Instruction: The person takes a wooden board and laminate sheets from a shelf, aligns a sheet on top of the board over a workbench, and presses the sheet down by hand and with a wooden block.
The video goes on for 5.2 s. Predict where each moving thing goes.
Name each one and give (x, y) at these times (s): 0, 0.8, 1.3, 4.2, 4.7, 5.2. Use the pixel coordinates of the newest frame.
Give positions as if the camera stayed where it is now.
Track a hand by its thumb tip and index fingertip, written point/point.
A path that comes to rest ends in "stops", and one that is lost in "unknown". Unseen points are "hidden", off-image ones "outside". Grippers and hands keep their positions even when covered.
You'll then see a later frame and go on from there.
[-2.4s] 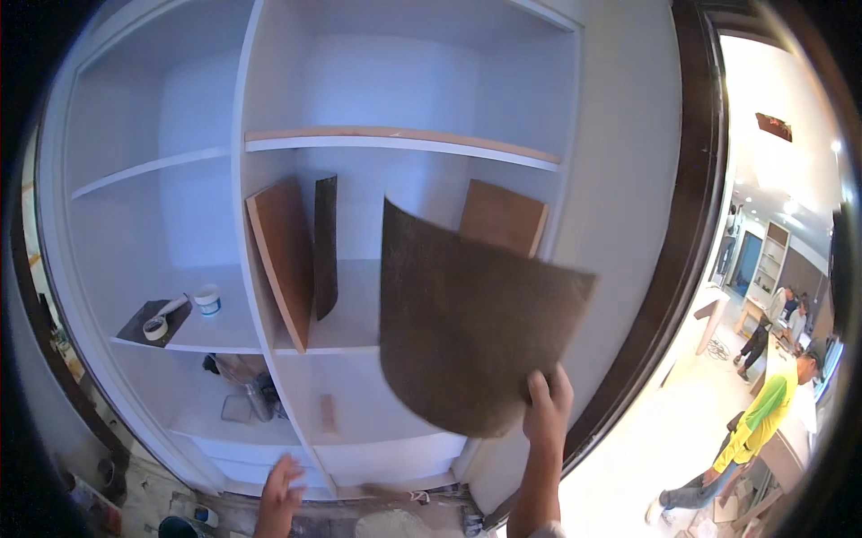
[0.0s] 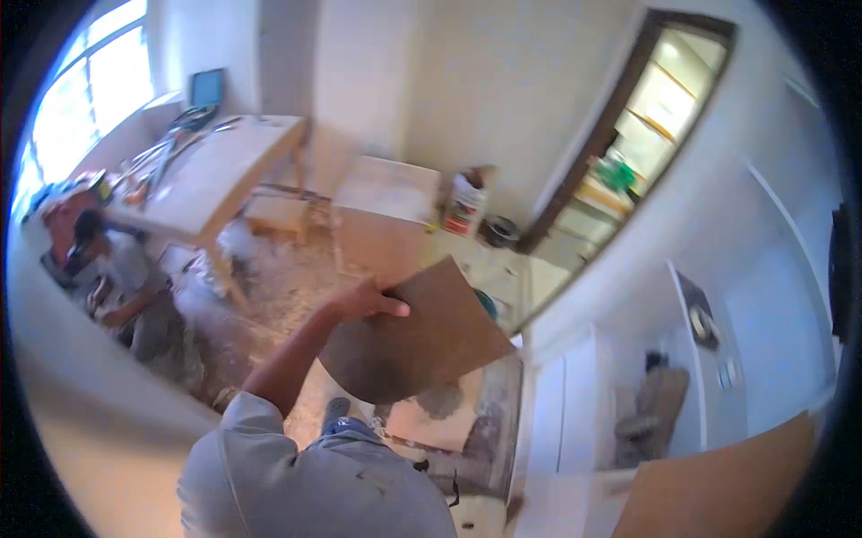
large laminate sheet, white with dark brown back: (415, 334) (170, 221) (118, 203) (206, 99) (186, 137) (166, 193)
orange-brown wooden board: (714, 491) (356, 212) (261, 146) (228, 157) stops
left hand: (409, 309)/(418, 289) (134, 228)/(132, 225) (82, 223)/(73, 239) (205, 62)/(186, 73) (167, 139)/(165, 146) (154, 206)/(157, 218)
right hand: outside (408, 208)/(409, 204) (300, 124)/(299, 125) (328, 159)/(329, 161) (305, 139)/(306, 141) (321, 143)/(326, 145)

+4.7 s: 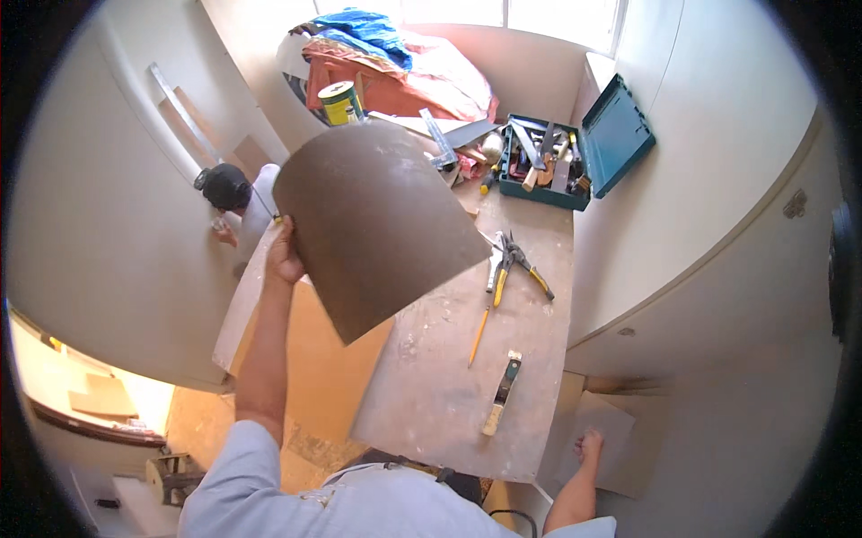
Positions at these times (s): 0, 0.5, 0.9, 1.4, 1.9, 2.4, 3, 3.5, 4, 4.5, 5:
large laminate sheet, white with dark brown back: (374, 222) (392, 211) stops
smaller grey laminate sheet: (601, 430) (601, 430) (601, 430) (601, 430) (615, 417) (634, 423) (719, 509) (271, 402) (328, 374) (352, 377) (372, 370)
left hand: (286, 214)/(305, 207) (333, 220)/(333, 231) (423, 233)/(429, 221) (561, 357)/(560, 342) (551, 359)/(556, 339) (559, 359)/(563, 342) (494, 479)/(550, 430) (266, 482)/(371, 433) (234, 368)/(261, 342) (289, 361)/(293, 347) (296, 362)/(296, 351)
right hand: (583, 428)/(582, 429) (567, 466)/(569, 470) (553, 466)/(551, 471) (555, 482)/(556, 486) (615, 419)/(629, 418) (646, 441)/(646, 444) unknown

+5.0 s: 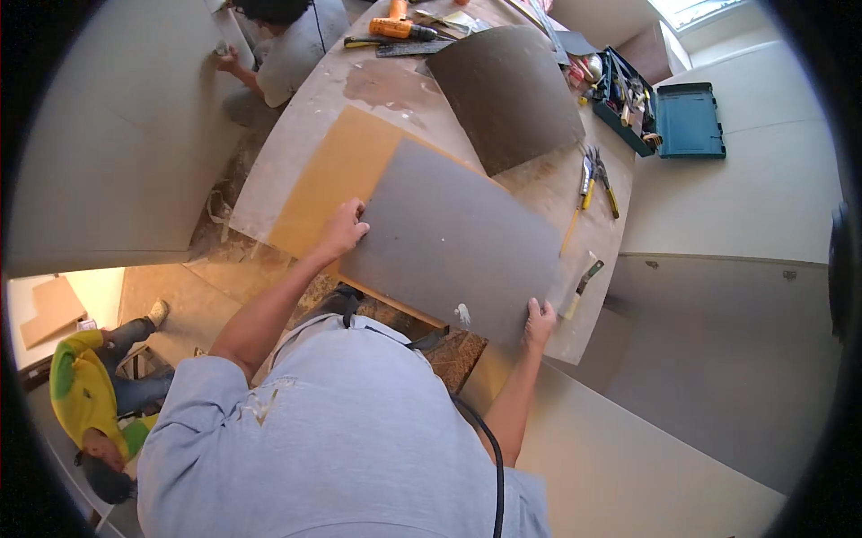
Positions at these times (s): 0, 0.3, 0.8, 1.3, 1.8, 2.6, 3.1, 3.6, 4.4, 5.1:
large laminate sheet, white with dark brown back: (508, 97) (508, 97) (508, 97) (517, 80) (594, 162) (465, 265) (562, 307) (578, 424) (581, 363) (571, 364)
smaller grey laminate sheet: (451, 239) (449, 237) (447, 238) (453, 241) (453, 241) (453, 241) (453, 241) (453, 246) (418, 216) (420, 219)
left hand: (363, 223)/(360, 209) (367, 224)/(361, 208) (362, 238)/(358, 215) (374, 214)/(371, 192) (498, 82)/(505, 86) (407, 184)/(392, 162) (416, 203)/(416, 193) (480, 191)/(480, 171) (444, 146)/(433, 142) (451, 159)/(442, 154)
right hand: (530, 296)/(540, 293) (528, 293)/(536, 293) (545, 169)/(545, 175) (591, 130)/(585, 124) (622, 291)/(612, 269) (574, 299)/(570, 286) (646, 398)/(651, 387) (606, 519)/(614, 521) (601, 405)/(614, 403) (606, 402)/(617, 400)

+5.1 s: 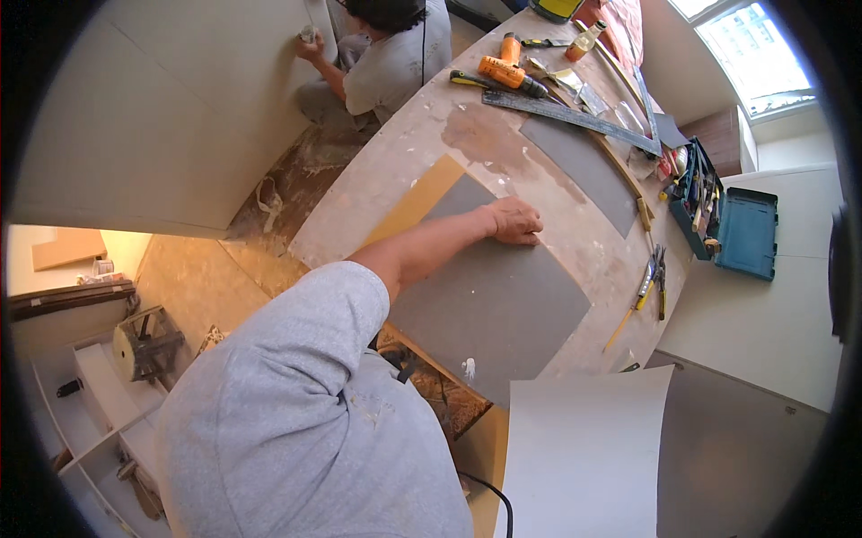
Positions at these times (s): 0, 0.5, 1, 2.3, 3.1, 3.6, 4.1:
large laminate sheet, white with dark brown back: (586, 457) (580, 456) (600, 400) (553, 355) (481, 301) (480, 285) (471, 277)
smaller grey laminate sheet: (485, 285) (479, 288) (464, 292) (443, 267) hidden hidden hidden
left hand: (535, 238)/(525, 228) (527, 238)/(523, 223) (392, 255)/(400, 226) (387, 307)/(386, 315) (388, 231)/(385, 228) (388, 226)/(386, 226) (391, 210)/(393, 210)
right hand: (602, 492)/(611, 490) (607, 497)/(616, 493) (635, 484)/(650, 471) (633, 416)/(633, 401) (593, 345)/(594, 331) (595, 349)/(598, 338) (579, 342)/(578, 332)

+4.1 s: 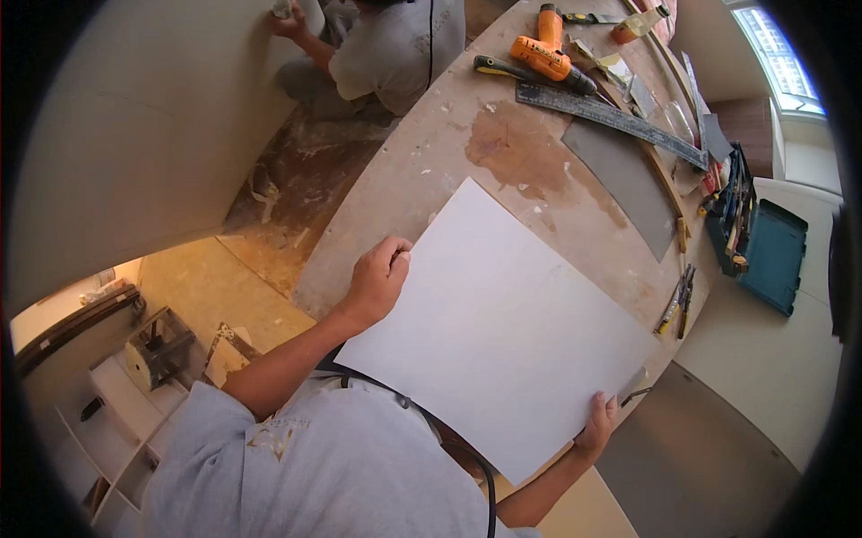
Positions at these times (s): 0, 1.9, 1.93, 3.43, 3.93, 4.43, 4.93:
large laminate sheet, white with dark brown back: (498, 327) (483, 313) (483, 314) (481, 309) (481, 312) (489, 323) (375, 276)
left hand: (405, 251)/(407, 247) (450, 201)/(449, 191) (450, 201)/(449, 192) (448, 197)/(451, 200) (453, 201)/(438, 199) (437, 203)/(439, 207) (214, 173)/(233, 166)
right hand: (601, 388)/(601, 372) (586, 372)/(577, 355) (586, 372)/(578, 355) (578, 374)/(565, 354) (569, 374)/(558, 356) (572, 403)/(569, 374) (572, 345)/(575, 335)

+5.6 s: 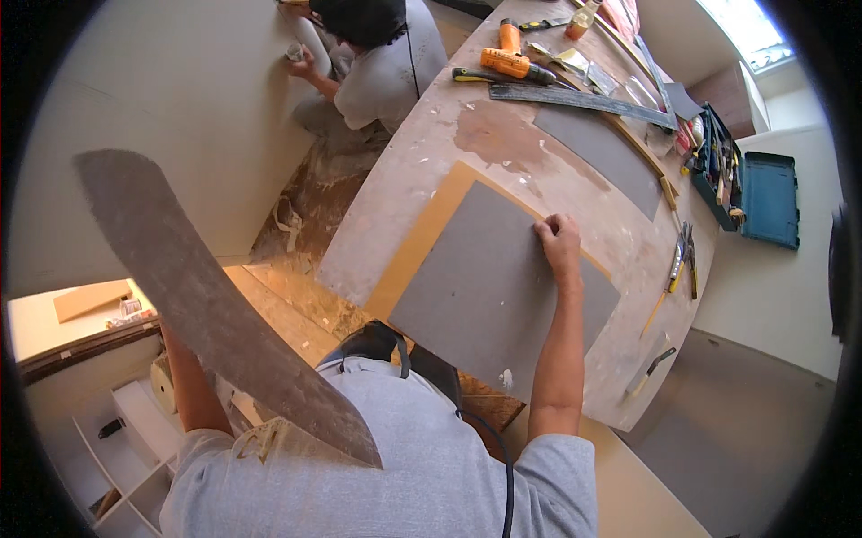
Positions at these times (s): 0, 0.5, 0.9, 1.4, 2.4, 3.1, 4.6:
large laminate sheet, white with dark brown back: (222, 309) (266, 287) (279, 273) (279, 270) (295, 246) (259, 270) (423, 267)
smaller grey laminate sheet: (501, 289) (503, 282) (501, 279) (499, 280) (504, 280) (493, 277) (560, 340)
left hand: (165, 252)/(181, 237) (170, 252)/(187, 241) (175, 243)/(190, 231) (180, 235)/(195, 224) (174, 222)/(190, 211) (176, 220)/(192, 205) (289, 165)/(302, 158)
right hand: (540, 221)/(548, 221) (541, 204)/(549, 210) (537, 201)/(544, 207) (537, 201)/(544, 206) (535, 196)/(541, 203) (534, 198)/(541, 202) (584, 311)/(598, 298)

